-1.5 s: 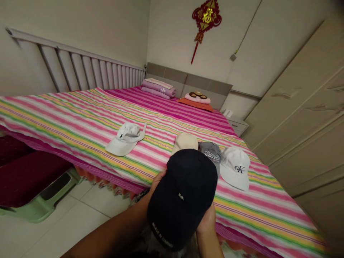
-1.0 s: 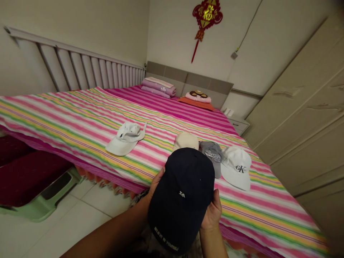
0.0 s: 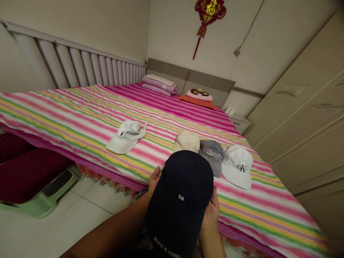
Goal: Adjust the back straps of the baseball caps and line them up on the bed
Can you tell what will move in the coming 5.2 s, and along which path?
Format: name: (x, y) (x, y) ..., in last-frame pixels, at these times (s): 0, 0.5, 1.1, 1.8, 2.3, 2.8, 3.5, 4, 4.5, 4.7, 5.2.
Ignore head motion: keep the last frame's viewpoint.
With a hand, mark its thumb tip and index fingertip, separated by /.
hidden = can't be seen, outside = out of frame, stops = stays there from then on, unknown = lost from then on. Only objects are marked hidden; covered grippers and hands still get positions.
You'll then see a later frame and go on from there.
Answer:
navy baseball cap: (181, 200) (181, 198) (168, 189) (169, 130) (164, 135) (163, 136) stops
white baseball cap with metal buckle: (126, 136) (126, 136) (126, 136) (126, 136) (126, 136) (126, 136) (126, 136) (126, 136) (126, 135) (125, 143) (149, 177)
left hand: (162, 168)/(175, 167) (157, 198)/(169, 190) (147, 204)/(152, 191) (156, 140)/(157, 134) (153, 142)/(153, 137) (152, 140)/(153, 140) (136, 155)/(136, 154) (118, 150)/(119, 149) (119, 148)/(120, 144) (125, 165)/(125, 155) (144, 221)/(150, 204)
right hand: (212, 184)/(204, 180) (207, 180)/(197, 176) (196, 177)/(183, 172) (194, 199)/(184, 193) (191, 200)/(183, 194) (188, 200)/(179, 194) (178, 204)/(176, 203) unknown

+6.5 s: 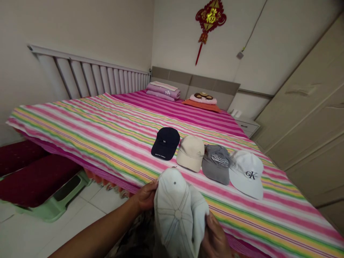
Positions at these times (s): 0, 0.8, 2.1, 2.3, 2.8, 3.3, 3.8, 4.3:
white baseball cap with metal buckle: (178, 211) (175, 219) (189, 239) (193, 239) (193, 241) (186, 241) (186, 244) (181, 239)
left hand: (160, 184)/(171, 180) (160, 184)/(161, 184) (189, 194)/(191, 194) (192, 194)/(193, 193) (191, 191)/(194, 184) (194, 194)/(199, 186) (194, 196)/(190, 192) (187, 191)/(186, 195)
right hand: (208, 214)/(201, 209) (200, 223)/(191, 197) (243, 243)/(232, 239) (246, 237)/(231, 217) (249, 225)/(231, 198) (212, 195)/(209, 200) (193, 202)/(193, 198) (203, 193)/(199, 201)

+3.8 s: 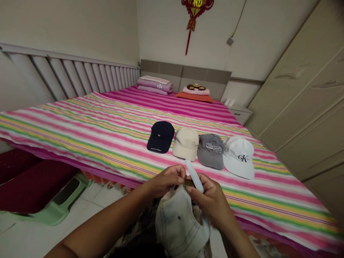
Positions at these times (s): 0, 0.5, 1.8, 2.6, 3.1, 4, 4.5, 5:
white baseball cap with metal buckle: (181, 224) (176, 220) (176, 219) (175, 221) (175, 223) stops
left hand: (186, 182)/(183, 179) (180, 178)/(180, 182) (181, 179)/(184, 180) (183, 184)/(184, 185) (185, 190)/(183, 180) stops
right hand: (186, 186)/(186, 183) (195, 177)/(192, 185) (188, 184)/(191, 195) (188, 185)/(191, 195) (188, 185)/(190, 195) (188, 185)/(191, 194) (187, 185)/(188, 193) (187, 188)/(189, 197)

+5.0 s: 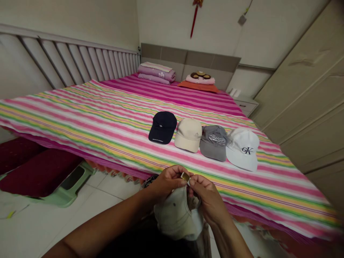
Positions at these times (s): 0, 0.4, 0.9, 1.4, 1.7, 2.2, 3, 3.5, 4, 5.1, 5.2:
white baseball cap with metal buckle: (177, 213) (177, 212) (176, 210) (175, 209) (174, 207) (176, 209) (184, 212) (189, 218) (189, 227) (194, 225) (194, 225)
left hand: (187, 182)/(187, 175) (187, 182)/(187, 174) (185, 180)/(186, 173) (187, 181)/(188, 175) (185, 178)/(188, 172) (190, 180)/(190, 173) (182, 160)/(185, 170) (185, 187)/(195, 178) (175, 202)/(185, 201) (196, 189)/(194, 192) (196, 189)/(194, 192)
right hand: (189, 178)/(192, 188) (191, 179)/(193, 188) (191, 179)/(193, 188) (190, 179)/(191, 187) (192, 177)/(187, 185) (192, 176)/(193, 187) (211, 168)/(201, 178) (209, 194)/(206, 194) (214, 198)/(202, 200) (225, 187)/(214, 204) (225, 187)/(214, 203)

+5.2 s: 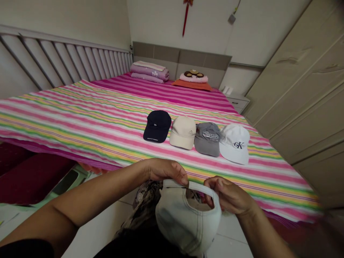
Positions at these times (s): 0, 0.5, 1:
white baseball cap with metal buckle: (188, 218) (187, 217) (187, 205)
left hand: (188, 184)/(187, 186) (183, 188)/(183, 187) (167, 175)/(178, 179)
right hand: (216, 179)/(207, 196) (216, 180)/(205, 194) (219, 173)/(211, 176)

